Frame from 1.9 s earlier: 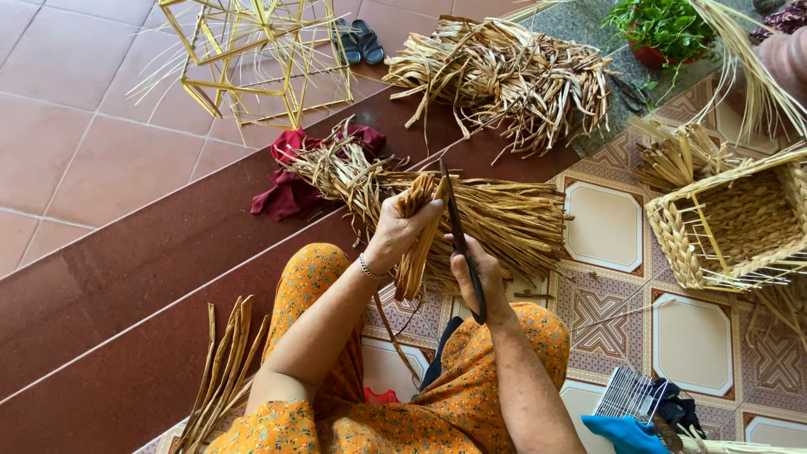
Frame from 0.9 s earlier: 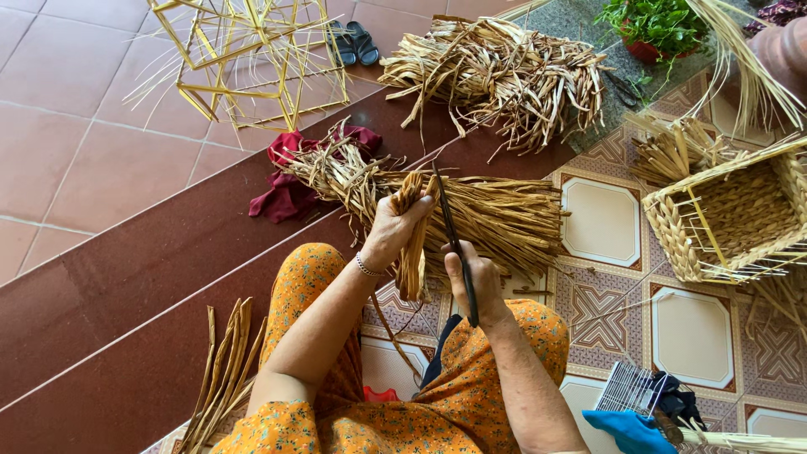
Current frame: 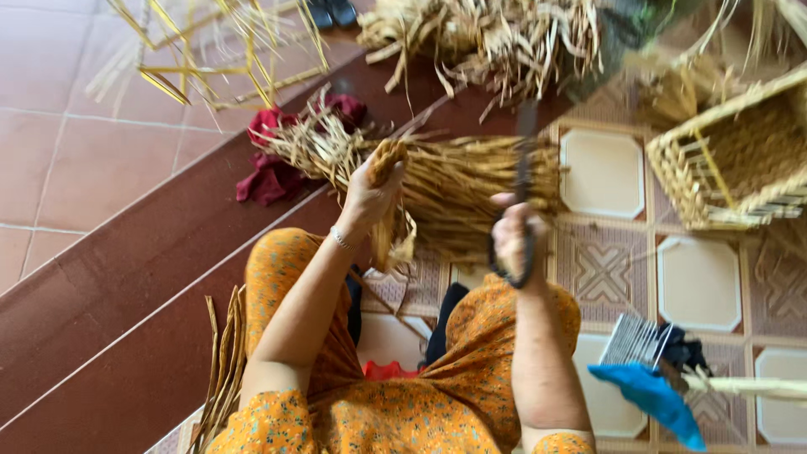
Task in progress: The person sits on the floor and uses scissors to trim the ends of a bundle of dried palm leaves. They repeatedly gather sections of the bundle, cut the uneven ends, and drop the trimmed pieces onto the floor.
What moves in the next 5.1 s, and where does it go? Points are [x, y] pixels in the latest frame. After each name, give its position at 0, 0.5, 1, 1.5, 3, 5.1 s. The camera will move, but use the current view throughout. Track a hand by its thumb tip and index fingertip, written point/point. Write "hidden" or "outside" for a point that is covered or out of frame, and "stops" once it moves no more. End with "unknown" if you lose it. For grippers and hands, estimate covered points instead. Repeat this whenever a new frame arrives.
large black scissors: [521, 208] [598, 213] [585, 204] [525, 178] [443, 213] [453, 224]
handful of dried palm leaves: [387, 202] [389, 231] [416, 222] [431, 220] [394, 204] [150, 74]
left hand: [409, 174]/[406, 158] [438, 241]/[436, 231] [440, 202]/[442, 191] [457, 223]/[461, 216] [405, 170]/[411, 170] outside
right hand: [521, 209]/[498, 206] [617, 217]/[569, 205] [567, 201]/[558, 198] [484, 195]/[503, 172] [439, 225]/[434, 217] [425, 93]/[432, 102]

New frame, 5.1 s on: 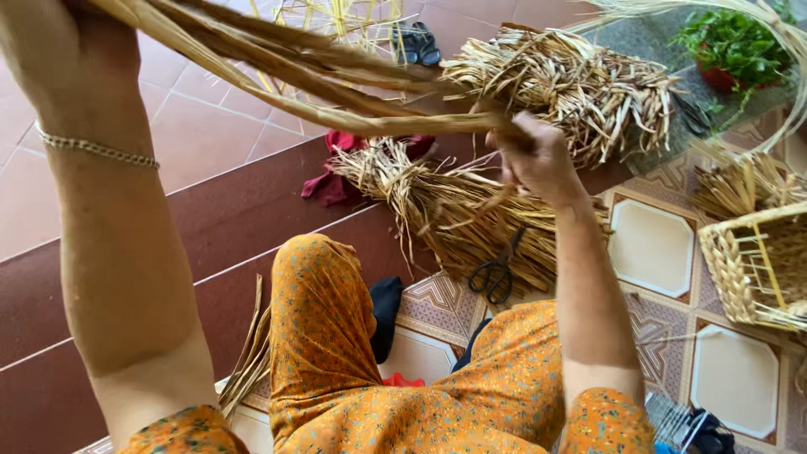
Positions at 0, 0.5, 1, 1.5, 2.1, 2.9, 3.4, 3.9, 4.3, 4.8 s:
large black scissors: [501, 265] [501, 265] [501, 265] [501, 265] [497, 257] [562, 237] [471, 235] [482, 224] [480, 222] [474, 216]
handful of dried palm leaves: [303, 76] [387, 199] [417, 235] [416, 198] [413, 189] [402, 197] [391, 197] [374, 198] [347, 183] [345, 193]
left hand: outside [259, 155]/[256, 162] [473, 256]/[480, 185] [427, 173]/[424, 182] [418, 169]/[428, 167] [418, 173]/[419, 181] [412, 174]/[413, 171] [390, 169]/[398, 173] [351, 168]/[355, 176] [349, 191]/[356, 192]
right hand: [501, 135]/[503, 146] [502, 212]/[500, 197] [468, 230]/[464, 220] [510, 239]/[514, 242] [476, 277]/[505, 262] [538, 235]/[544, 233] [464, 250]/[456, 228] [475, 237]/[452, 231] [491, 234]/[450, 223] [486, 228]/[444, 218]

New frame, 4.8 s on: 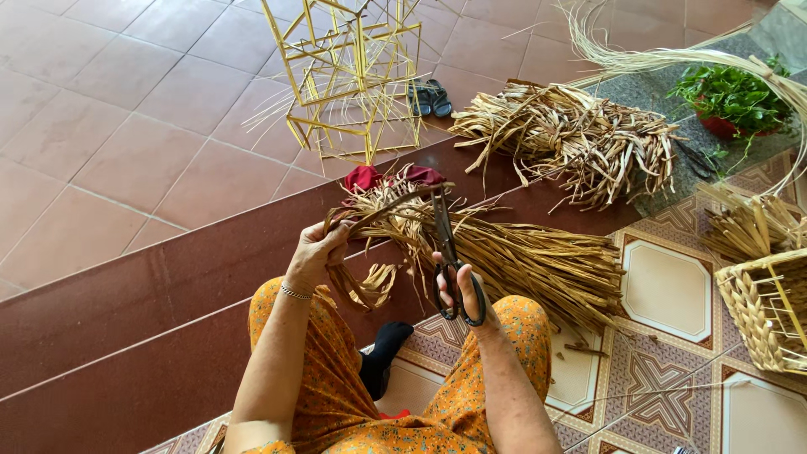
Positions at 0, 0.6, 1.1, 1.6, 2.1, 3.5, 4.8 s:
large black scissors: [450, 256] [461, 265] [428, 256] [450, 264] [407, 280] [425, 271] [474, 251]
handful of dried palm leaves: [338, 230] [323, 223] [327, 225] [313, 208] [307, 208] [288, 197] [171, 255]
left hand: [342, 227]/[349, 229] [319, 212]/[330, 213] [327, 217]/[336, 217] [308, 202]/[317, 201] [306, 197]/[318, 196] [273, 182]/[293, 187] [148, 233]/[164, 247]
right hand: [470, 268]/[435, 255] [472, 277]/[444, 264] [440, 263]/[417, 261] [462, 269]/[433, 266] [435, 270]/[384, 285] [419, 271]/[412, 276] [471, 243]/[462, 249]

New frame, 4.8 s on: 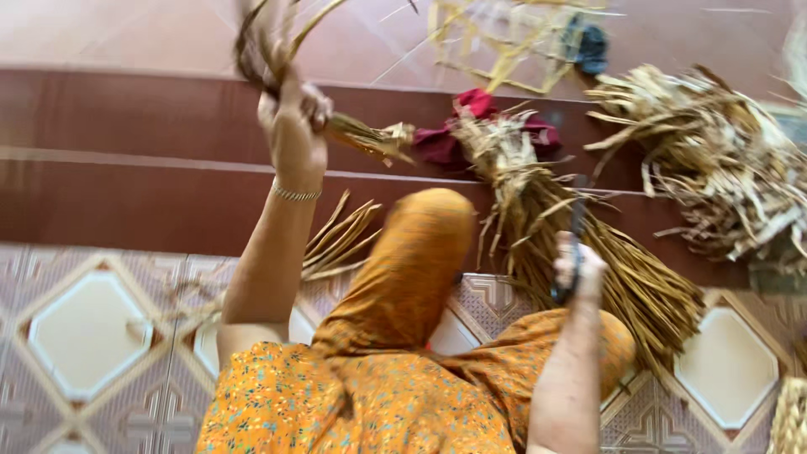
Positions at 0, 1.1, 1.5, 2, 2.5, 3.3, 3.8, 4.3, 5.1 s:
large black scissors: [575, 246] [658, 245] [694, 275] [723, 291] [718, 308] [598, 261] [543, 281] [570, 264] [580, 260]
handful of dried palm leaves: [296, 101] [298, 227] stops
handful of dried palm leaves: hidden hidden [543, 196] [498, 248] [543, 250] [563, 246] [525, 203] [530, 220] [532, 231]
left hand: [290, 68]/[297, 90] [270, 209]/[262, 206] [523, 219]/[516, 216] [489, 292]/[491, 269] [535, 285]/[537, 277] [551, 251]/[555, 258] [543, 191]/[545, 194] [553, 216]/[554, 218] [552, 207]/[561, 205]
right hand: [576, 237]/[561, 236] [673, 247]/[646, 243] [704, 279]/[668, 272] [723, 294]/[687, 287] [712, 305]/[686, 302] [558, 270]/[576, 259] [524, 279]/[553, 261] [566, 282]/[556, 257] [575, 283]/[562, 252]

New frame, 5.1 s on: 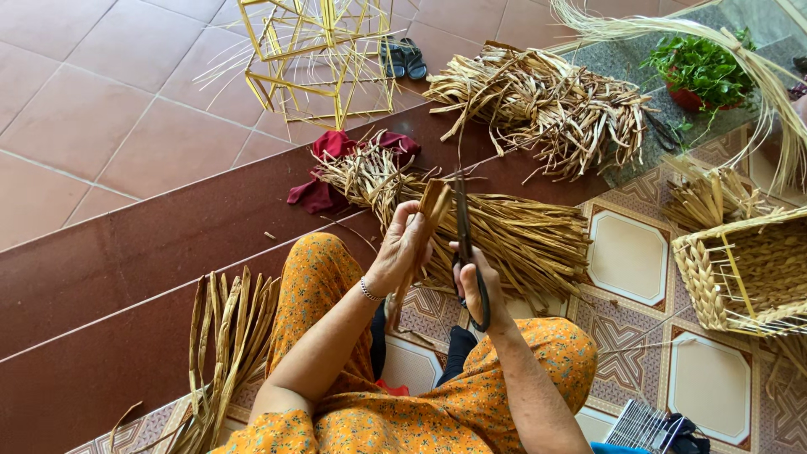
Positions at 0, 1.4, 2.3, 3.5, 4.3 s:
large black scissors: [465, 246] [523, 247] [575, 249] [493, 262] [466, 275]
handful of dried palm leaves: [419, 242] [392, 189] [393, 293] [437, 270] [423, 263]
left hand: [421, 215]/[429, 209] [396, 180]/[392, 166] [429, 314]/[429, 310] [447, 274]/[448, 277] [439, 259]/[443, 256]
right hand: [468, 268]/[452, 245] [525, 258]/[503, 249] [584, 255]/[552, 249] [461, 275]/[479, 258] [464, 289]/[458, 275]

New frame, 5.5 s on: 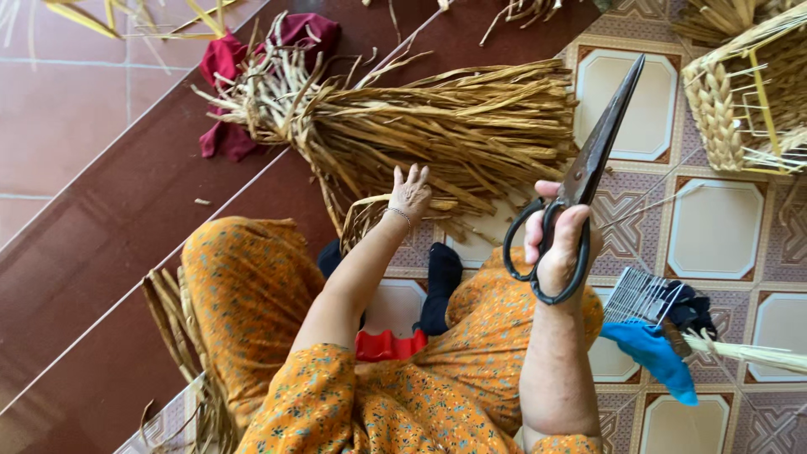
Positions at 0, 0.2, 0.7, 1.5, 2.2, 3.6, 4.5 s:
large black scissors: [575, 189] [583, 186] [533, 174] [418, 212] [411, 229] [469, 193] [538, 184]
handful of dried palm leaves: [378, 211] [381, 207] [434, 199] [360, 207] [356, 211] [438, 207] [510, 185]
left hand: [425, 198]/[424, 193] [423, 193]/[423, 187] [426, 217]/[424, 209] [368, 188]/[385, 187] [363, 187]/[380, 192] [357, 145]/[360, 134] [249, 119]/[277, 123]
right hand: [586, 213]/[543, 189] [592, 208]/[548, 185] [487, 186]/[506, 167] [413, 237]/[409, 205] [406, 247]/[406, 232] [429, 221]/[443, 212] [494, 202]/[505, 192]

